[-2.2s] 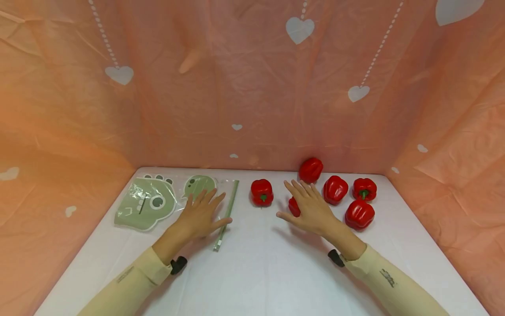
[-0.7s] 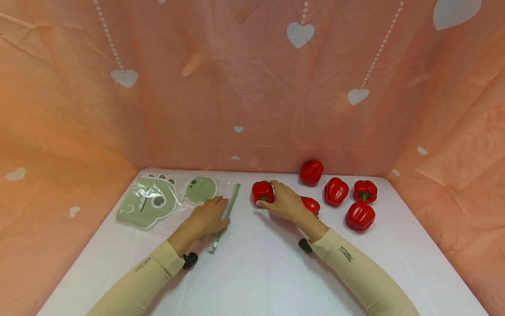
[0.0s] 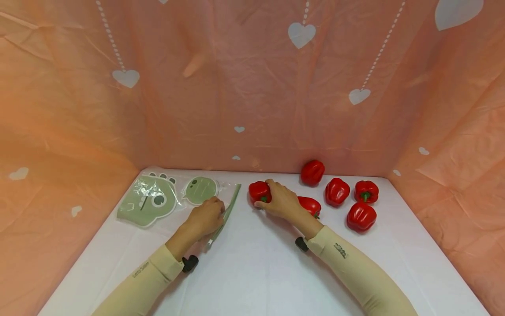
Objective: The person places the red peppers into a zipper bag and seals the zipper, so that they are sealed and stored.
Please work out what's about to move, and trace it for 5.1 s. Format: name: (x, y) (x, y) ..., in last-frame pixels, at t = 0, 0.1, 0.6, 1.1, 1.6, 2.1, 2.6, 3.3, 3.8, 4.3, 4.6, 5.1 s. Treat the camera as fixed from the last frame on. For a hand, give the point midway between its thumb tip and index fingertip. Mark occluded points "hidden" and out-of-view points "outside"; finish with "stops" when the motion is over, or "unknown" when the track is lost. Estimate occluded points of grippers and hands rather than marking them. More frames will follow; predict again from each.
clear zipper bag with green dinosaur print: (179, 205) (179, 206) (181, 204) (182, 204) (184, 203) (187, 202) (189, 202) (193, 204) stops
red bell pepper: (260, 193) (259, 193) (258, 193) (258, 198) (254, 199) (249, 202) (248, 203) (244, 203) (239, 203) (235, 203) (234, 203) (229, 205)
left hand: (218, 216) (217, 216) (217, 216) (219, 216) (222, 214) (224, 212) (226, 203) (230, 200) stops

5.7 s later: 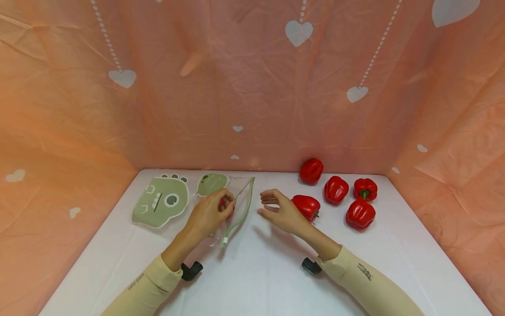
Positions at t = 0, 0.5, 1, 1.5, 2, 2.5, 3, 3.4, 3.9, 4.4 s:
red bell pepper: (305, 208) (305, 208) (305, 208) (305, 208) (304, 209) (304, 209) (292, 210) (280, 207) (263, 205) (252, 209)
right hand: (257, 204) (277, 207) (297, 205) (306, 204) (308, 208) (308, 210) (297, 210) (285, 208) (269, 206) (258, 209)

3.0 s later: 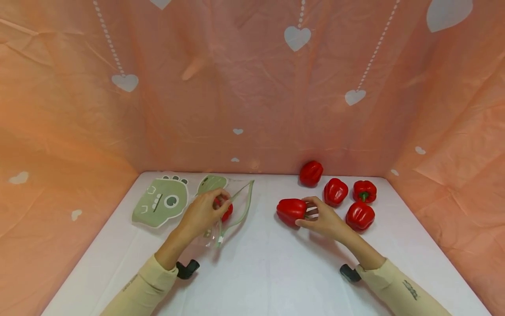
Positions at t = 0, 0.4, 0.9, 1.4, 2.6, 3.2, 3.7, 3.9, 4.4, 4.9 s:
red bell pepper: (292, 212) (280, 208) (263, 206) (252, 210) (242, 211) (236, 212) (229, 215) (227, 215) stops
right hand: (297, 212) (284, 209) (269, 207) (258, 210) (248, 211) (241, 211) (237, 214) (236, 214) (247, 212) (268, 212)

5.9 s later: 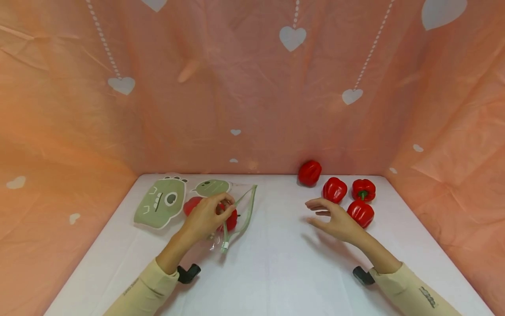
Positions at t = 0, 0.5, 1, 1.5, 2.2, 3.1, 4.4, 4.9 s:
red bell pepper: (359, 214) (359, 214) (359, 214) (359, 214) (359, 216) (354, 217) (327, 214) (313, 213)
right hand: (305, 214) (326, 209) (341, 209) (347, 211) (353, 214) (356, 218) (330, 214) (317, 214)

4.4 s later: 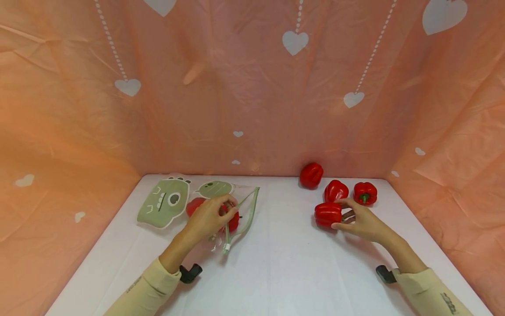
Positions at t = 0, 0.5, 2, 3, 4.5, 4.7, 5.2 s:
red bell pepper: (328, 215) (315, 214) (275, 217) (256, 217) (241, 225) (239, 226) (236, 226)
right hand: (331, 216) (318, 215) (277, 217) (258, 217) (243, 225) (242, 226) (239, 226)

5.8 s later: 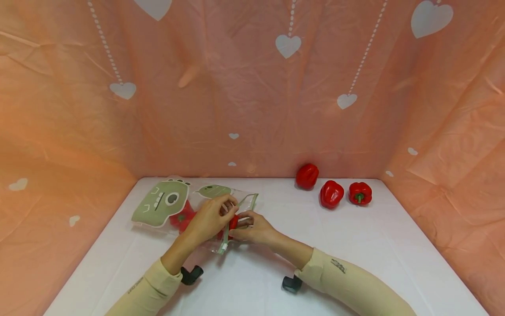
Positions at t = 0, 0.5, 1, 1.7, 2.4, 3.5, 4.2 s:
right hand: (230, 227) (231, 227) (240, 224) (265, 210) (290, 201) (322, 195) (321, 192)

